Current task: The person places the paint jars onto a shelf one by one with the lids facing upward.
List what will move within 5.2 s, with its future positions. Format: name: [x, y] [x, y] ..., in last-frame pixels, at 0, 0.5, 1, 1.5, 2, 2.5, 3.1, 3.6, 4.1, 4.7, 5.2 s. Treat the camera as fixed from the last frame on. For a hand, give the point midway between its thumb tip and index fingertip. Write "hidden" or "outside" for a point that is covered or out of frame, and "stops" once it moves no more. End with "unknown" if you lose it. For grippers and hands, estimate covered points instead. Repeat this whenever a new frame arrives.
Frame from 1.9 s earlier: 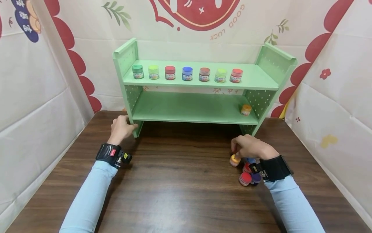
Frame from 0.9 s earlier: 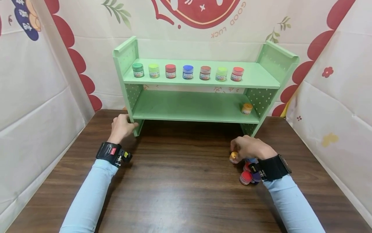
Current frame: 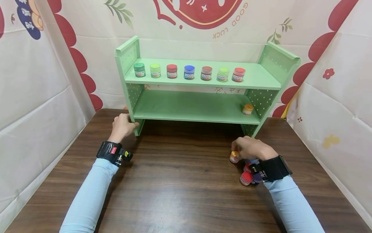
yellow-lidded paint jar: [234, 157] [234, 156] [234, 155] [235, 147] [239, 118] [237, 106] [237, 106] [236, 106] [236, 107] hidden hidden
right hand: [240, 156] [240, 154] [239, 153] [240, 145] [244, 117] [240, 107] [241, 107] [239, 108] [239, 109] [235, 103] [226, 120]

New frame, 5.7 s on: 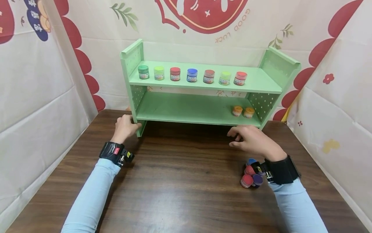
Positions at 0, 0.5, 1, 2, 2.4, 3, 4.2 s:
light blue-lidded paint jar: [251, 162] [251, 162] [251, 162] [247, 157] [246, 157] [246, 156] [241, 144]
right hand: [235, 140] [246, 150] [257, 159] [251, 154] [251, 158] [251, 156] [246, 143]

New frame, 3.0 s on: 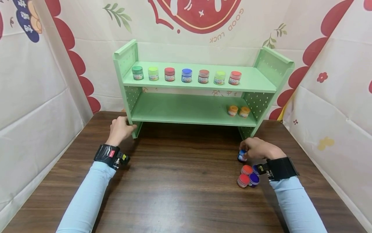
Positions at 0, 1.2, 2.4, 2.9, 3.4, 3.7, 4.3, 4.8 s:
light blue-lidded paint jar: [242, 155] [237, 144] [220, 109] stops
right hand: [247, 155] [242, 143] [223, 109] [223, 110] [223, 105] [228, 109] [245, 146] [262, 162]

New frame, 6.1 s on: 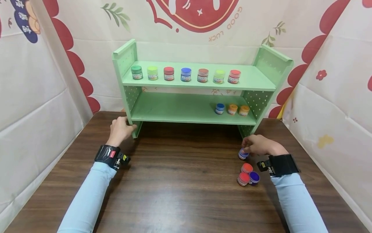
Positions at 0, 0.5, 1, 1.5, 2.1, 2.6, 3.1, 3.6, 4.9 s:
dark blue-lidded paint jar: [244, 154] [240, 152] [240, 151] [240, 150] [241, 150] [234, 138] [212, 115] [205, 108] [207, 108]
right hand: [248, 151] [245, 152] [245, 150] [247, 147] [247, 146] [241, 135] [218, 114] [209, 106] [217, 105]

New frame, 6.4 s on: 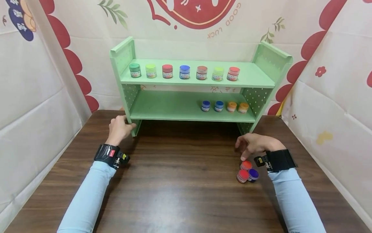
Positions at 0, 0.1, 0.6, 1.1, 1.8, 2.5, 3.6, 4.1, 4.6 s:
orange-red-lidded paint jar: [246, 166] [246, 166] [246, 166] [239, 155] [236, 151] [235, 149] [228, 141] [208, 115] [195, 105]
right hand: [244, 154] [246, 155] [248, 156] [244, 148] [242, 150] [240, 149] [233, 138] [213, 113] [201, 105]

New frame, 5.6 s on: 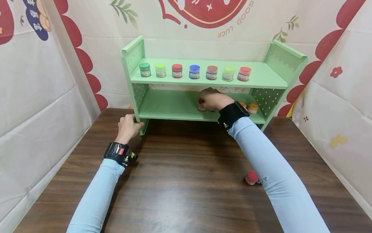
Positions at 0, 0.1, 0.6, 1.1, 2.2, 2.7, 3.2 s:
right hand: [206, 107] [206, 106] [206, 106] [207, 101] [242, 148] [261, 166] [262, 163]

